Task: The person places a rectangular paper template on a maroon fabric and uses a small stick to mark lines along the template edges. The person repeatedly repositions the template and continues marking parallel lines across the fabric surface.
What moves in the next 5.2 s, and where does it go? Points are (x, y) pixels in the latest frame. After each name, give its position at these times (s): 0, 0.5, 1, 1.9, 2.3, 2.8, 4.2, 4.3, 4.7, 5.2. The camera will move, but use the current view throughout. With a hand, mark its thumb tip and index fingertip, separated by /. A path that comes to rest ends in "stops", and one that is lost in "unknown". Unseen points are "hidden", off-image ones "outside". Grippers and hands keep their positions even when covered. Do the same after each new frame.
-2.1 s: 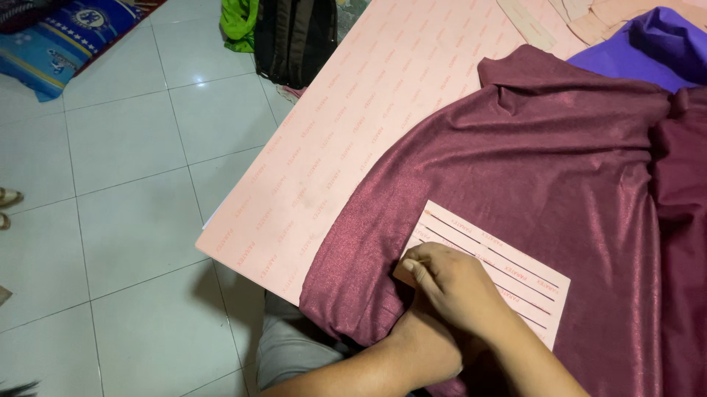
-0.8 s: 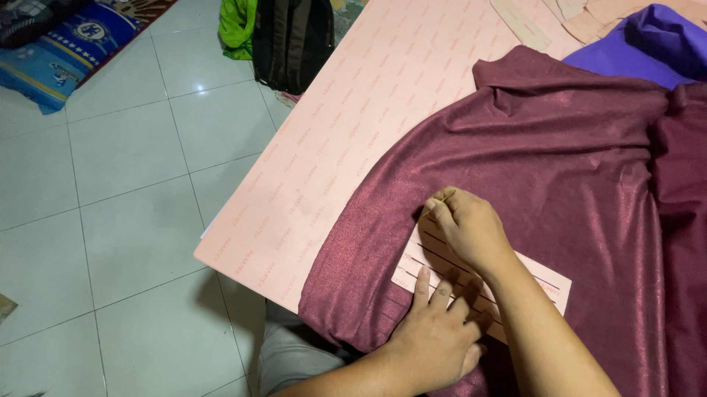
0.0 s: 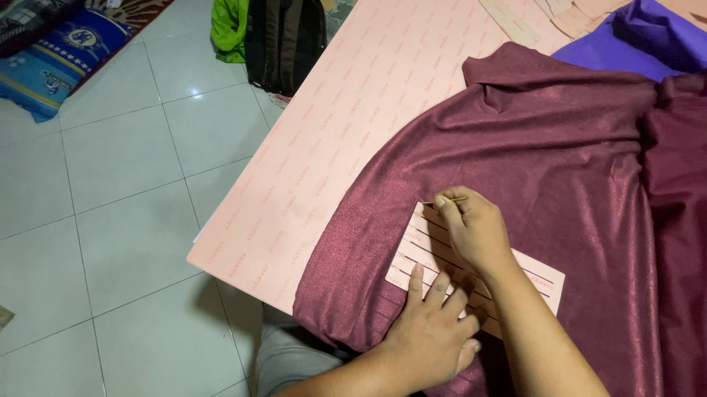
pink slotted paper template: (475, 276) (472, 275) (464, 276) (450, 277) (444, 277) (450, 276) (443, 281) stops
small thin marking stick: (444, 201) (458, 208) (464, 214) (556, 271) (533, 258) (504, 242) (541, 370) (542, 372) (535, 350) (544, 325)
left hand: (474, 349)/(469, 321) (466, 294)/(460, 287) (459, 293)/(460, 278) (459, 302)/(491, 271) (455, 306)/(468, 278) (460, 307)/(486, 281) (475, 331)/(512, 294) stops
right hand: (442, 199)/(443, 199) (459, 205)/(454, 207) (465, 211)/(458, 215) (560, 267)/(548, 268) (479, 228)/(478, 232) (510, 235)/(505, 233) (538, 369)/(531, 364) (542, 371)/(532, 363) (541, 342)/(537, 343) (549, 330)/(544, 325)

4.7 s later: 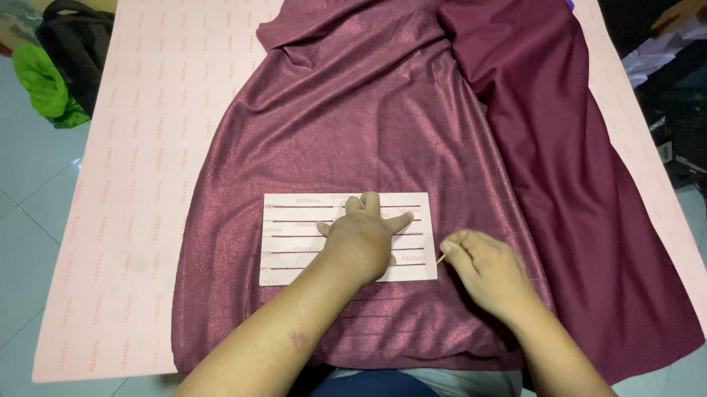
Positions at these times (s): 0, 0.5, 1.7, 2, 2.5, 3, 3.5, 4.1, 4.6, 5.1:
small thin marking stick: (447, 254) (444, 229) (458, 282) (452, 269) (397, 262) (424, 260) (449, 252) (371, 240) (396, 238) (451, 236)
left hand: (390, 265)/(411, 216) (394, 266)/(412, 217) (395, 270)/(408, 217) (391, 266)/(390, 220) (345, 245)/(352, 232) (350, 251)/(351, 240) (350, 251)/(352, 240) (351, 260)/(343, 222) (354, 263)/(344, 233) (353, 261)/(344, 233)
right hand: (447, 245)/(449, 247) (448, 232)/(446, 229) (449, 281)/(447, 279) (449, 269)/(442, 268) (391, 265)/(393, 264) (421, 254)/(427, 255) (441, 248)/(442, 249) (365, 248)/(366, 245) (393, 245)/(398, 244) (450, 230)/(448, 233)

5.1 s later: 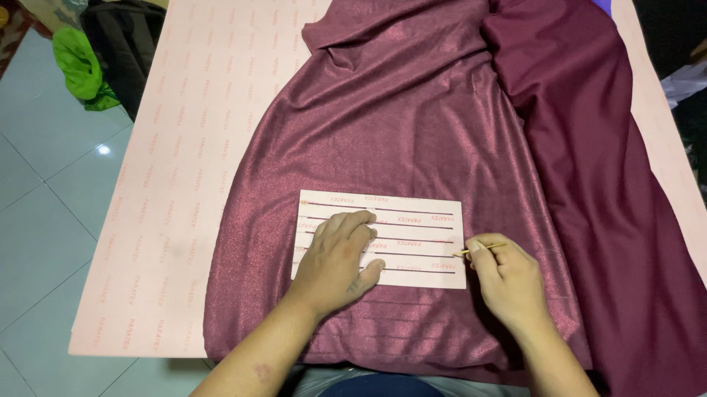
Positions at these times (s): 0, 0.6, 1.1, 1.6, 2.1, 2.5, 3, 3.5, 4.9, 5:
small thin marking stick: (476, 248) (385, 234) (411, 230) (478, 232) (396, 217) (466, 214) (470, 216) (467, 209) (381, 188) (379, 187)
left hand: (379, 265)/(371, 237) (379, 260)/(370, 217) (378, 260)/(369, 234) (381, 259)/(369, 233) (377, 252)/(370, 237) (377, 251)/(372, 237) (377, 249)/(371, 237) (378, 249)/(378, 227) (376, 244)/(373, 236) (378, 246)/(374, 237)
right hand: (477, 243)/(473, 245) (384, 241)/(385, 240) (407, 235)/(413, 234) (481, 227)/(475, 228) (391, 220)/(394, 219) (459, 215)/(462, 216) (465, 208)/(465, 212) (465, 205)/(462, 207) (374, 187)/(375, 187) (374, 187)/(374, 190)

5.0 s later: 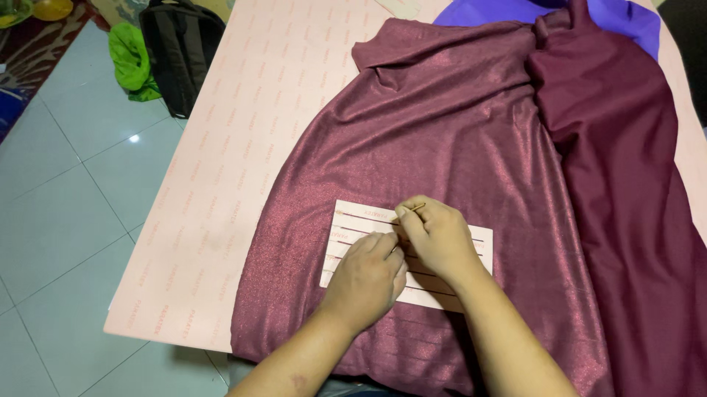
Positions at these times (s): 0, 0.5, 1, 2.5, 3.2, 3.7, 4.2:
small thin marking stick: (410, 211) (366, 209) (368, 206) (377, 218) (376, 216) (425, 246) (413, 232)
left hand: (404, 270)/(400, 260) (406, 286)/(404, 253) (408, 289)/(398, 276) (407, 300)/(397, 285) (404, 293)/(396, 280) (396, 299)/(396, 266) (398, 301)/(395, 280)
right hand: (405, 211)/(404, 213) (362, 211)/(363, 209) (365, 205)/(367, 205) (374, 218)/(374, 216) (378, 213)/(375, 217) (416, 243)/(419, 242) (401, 231)/(404, 234)

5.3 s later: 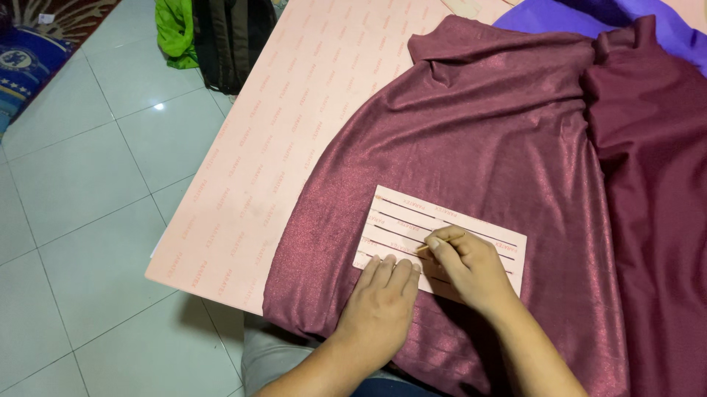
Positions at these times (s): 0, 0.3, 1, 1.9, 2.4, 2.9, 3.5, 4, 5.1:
pink slotted paper template: (441, 250) (439, 251) (443, 252) (442, 250) (438, 251) (438, 251) (440, 251) (439, 250) (423, 244)
small thin marking stick: (436, 243) (453, 256) (413, 250) (444, 253) (444, 256) (416, 265) (390, 256) (391, 255) (521, 265)
left hand: (409, 301)/(413, 266) (406, 303)/(410, 271) (409, 306)/(410, 274) (407, 306)/(410, 271) (403, 305)/(407, 271) (400, 312)/(400, 283) (401, 319)/(396, 294) (397, 318)/(397, 287) (387, 310)/(390, 281)
right hand: (433, 240)/(426, 243) (448, 254)/(446, 253) (411, 249)/(410, 247) (433, 248)/(431, 250) (437, 254)/(433, 252) (413, 264)/(414, 259) (388, 256)/(387, 254) (385, 258)/(385, 255) (507, 267)/(510, 256)

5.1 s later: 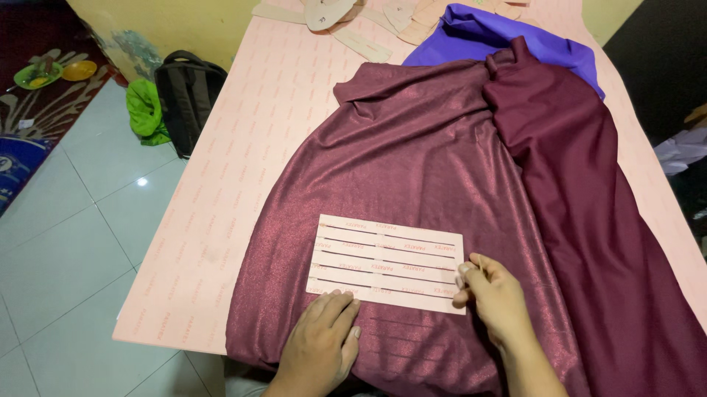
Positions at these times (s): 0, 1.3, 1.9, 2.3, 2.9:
pink slotted paper template: (388, 264) (501, 218) (510, 228) (490, 285) (386, 237)
small thin marking stick: (481, 266) (553, 285) (565, 291) (558, 347) (590, 173)
shimmery maroon fabric: (403, 206) (403, 206) (405, 209) (383, 249) (374, 258)
left hand: (357, 331)/(356, 302) outside (273, 266)/(250, 245) (225, 336)/(210, 314) (253, 248)/(238, 232)
right hand: (467, 270)/(471, 259) (534, 289)/(530, 291) (547, 292)/(540, 296) (540, 352)/(529, 338) (563, 171)/(588, 166)

